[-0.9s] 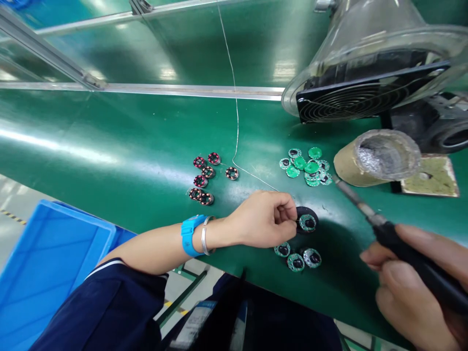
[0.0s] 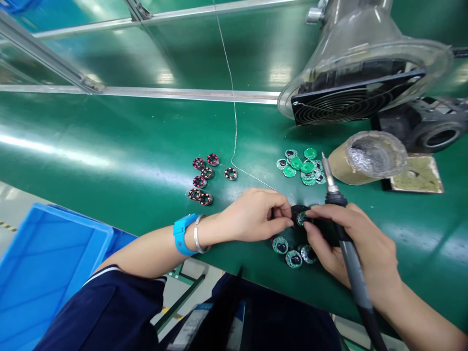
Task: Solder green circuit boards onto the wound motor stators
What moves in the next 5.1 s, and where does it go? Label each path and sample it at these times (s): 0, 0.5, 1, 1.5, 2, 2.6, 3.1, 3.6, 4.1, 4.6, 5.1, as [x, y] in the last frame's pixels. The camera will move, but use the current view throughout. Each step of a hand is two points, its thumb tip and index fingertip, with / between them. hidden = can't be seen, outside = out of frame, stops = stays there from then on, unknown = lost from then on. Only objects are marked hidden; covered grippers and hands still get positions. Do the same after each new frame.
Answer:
soldering iron: [349, 252] [350, 254] [344, 255] [383, 264] [376, 271] [373, 270] [380, 264] [355, 259] [372, 259] [363, 255] [351, 251]
stator with green circuit board: [302, 218] [305, 217] [303, 218] [305, 219] [306, 218] [306, 218] [306, 219] [305, 220] [321, 224] [313, 222] [307, 222]
left hand: [291, 222]/[286, 222] [300, 224]/[295, 223] [293, 225]/[293, 226] [291, 225]/[291, 226] [291, 224]/[291, 225] [290, 223]/[291, 224] [289, 224]/[292, 225] [291, 223]/[293, 225] [303, 225]/[306, 219] [298, 221]/[299, 221] [301, 225]/[304, 226]
right hand: [311, 226]/[313, 210] [311, 225]/[310, 212] [313, 230]/[307, 219] [354, 248]/[351, 218] [360, 260]/[344, 256] [357, 262]/[344, 254] [374, 261]/[362, 248] [314, 231]/[314, 216] [325, 231]/[329, 212] [315, 228]/[319, 212] [311, 228]/[311, 211]

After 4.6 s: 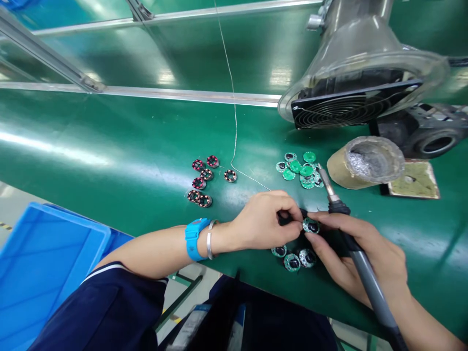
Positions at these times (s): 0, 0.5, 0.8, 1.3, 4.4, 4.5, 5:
soldering iron: [360, 260] [349, 255] [352, 265] [351, 291] hidden [361, 267] [349, 267]
stator with green circuit board: [311, 226] [305, 226] [302, 221] [276, 230] hidden hidden hidden
copper-wound stator: [230, 175] [230, 175] [230, 175] [230, 175] [230, 175] [230, 175] [239, 193]
left hand: [296, 225]/[297, 225] [299, 229]/[302, 230] [298, 230]/[298, 226] [260, 241]/[276, 227] [228, 190]/[237, 160] [227, 187]/[241, 164] [246, 203]/[250, 188]
right hand: [313, 232]/[316, 217] [309, 232]/[309, 215] [313, 233]/[314, 216] [319, 271]/[322, 245] unknown

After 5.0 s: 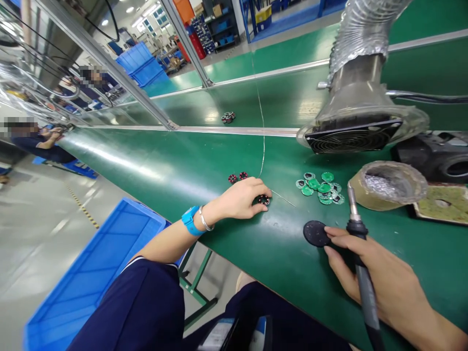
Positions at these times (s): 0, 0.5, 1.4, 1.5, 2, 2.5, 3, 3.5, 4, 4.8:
soldering iron: [363, 273] [370, 274] [346, 257] [345, 256] [347, 255] [351, 261] [359, 266] [379, 271] [352, 251] [357, 256]
copper-wound stator: [263, 200] [322, 235] [323, 230] [324, 232] [327, 231] [327, 232] [327, 232] [327, 235] [312, 229] [316, 231]
round green circuit board: [301, 183] [301, 183] [301, 183] [301, 183] [301, 183] [300, 182] [295, 193] [332, 234] [315, 233] [318, 234]
left hand: [268, 209]/[272, 197] [324, 241]/[327, 231] [317, 235]/[301, 232] [318, 234]/[301, 236] [317, 230]/[298, 236] [300, 185]/[298, 183] [294, 194]/[298, 191] [324, 227]/[327, 205] [307, 229]/[314, 224] [305, 230]/[309, 235]
right hand: [330, 252]/[329, 239] [346, 247]/[341, 233] [325, 236]/[322, 227] [326, 235]/[321, 227] [326, 237]/[323, 225] [324, 240]/[324, 226] [326, 242]/[329, 227] [341, 242]/[340, 239] [319, 240]/[325, 228] [325, 243]/[324, 230]

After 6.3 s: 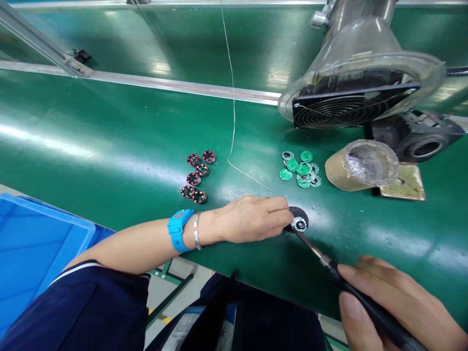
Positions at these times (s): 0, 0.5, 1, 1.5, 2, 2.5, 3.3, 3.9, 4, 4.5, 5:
soldering iron: [362, 299] [361, 295] [363, 296] [375, 294] [395, 287] [341, 252] [332, 263] [375, 265] [378, 271] [371, 266] [368, 267]
right hand: [347, 289]/[335, 271] [344, 286]/[331, 267] [351, 287]/[342, 267] [359, 285]/[354, 271] [357, 261]/[377, 240] [304, 226]/[304, 217] [306, 235]/[298, 230] [361, 266]/[355, 237] [365, 268]/[353, 247] [361, 258]/[353, 252] [354, 261]/[348, 252]

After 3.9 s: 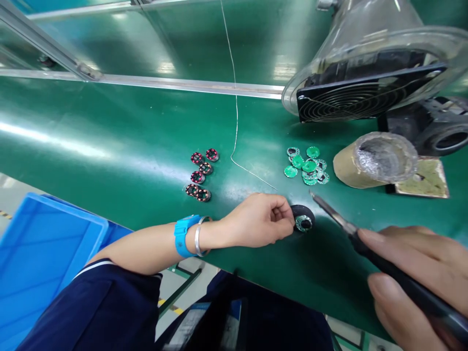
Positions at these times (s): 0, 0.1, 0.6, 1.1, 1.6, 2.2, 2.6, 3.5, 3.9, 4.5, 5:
soldering iron: [388, 269] [391, 276] [383, 270] [380, 271] [385, 275] [405, 255] [351, 251] [344, 257] [342, 256] [360, 262] [382, 269]
left hand: [288, 227]/[289, 228] [288, 227]/[289, 228] [287, 226]/[288, 229] [286, 226]/[288, 229] [286, 227]/[288, 228] [289, 239]/[297, 219] [298, 234]/[309, 221] [301, 224]/[292, 225] [293, 224]/[292, 226] stops
right hand: [372, 269]/[365, 239] [377, 272]/[363, 248] [372, 261]/[362, 254] [363, 264]/[357, 255] [372, 266]/[364, 259] [361, 228]/[364, 212] [306, 229]/[319, 215] [309, 231]/[307, 220] [311, 233]/[306, 219] unknown

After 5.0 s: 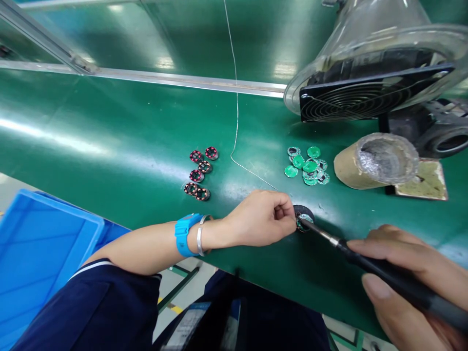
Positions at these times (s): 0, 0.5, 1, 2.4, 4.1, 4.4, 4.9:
soldering iron: [384, 272] [381, 271] hidden [367, 258] [343, 245] [345, 248] [365, 265]
black round pad: [303, 216] [303, 216] [303, 216] [303, 216] [300, 223] [300, 223] [305, 227]
copper-wound stator: [305, 222] [305, 222] [304, 222] [317, 227] [298, 255] stops
round green circuit board: [305, 222] [305, 222] [304, 222] [317, 227] [300, 255] stops
red-wound stator: [211, 153] [211, 153] [211, 153] [211, 153] [211, 153] [227, 171] [307, 229]
left hand: [290, 223]/[289, 227] [288, 222]/[290, 227] [289, 221]/[289, 226] [302, 225]/[304, 228] [223, 179]/[214, 145] [231, 182]/[238, 161] [295, 223]/[315, 231]

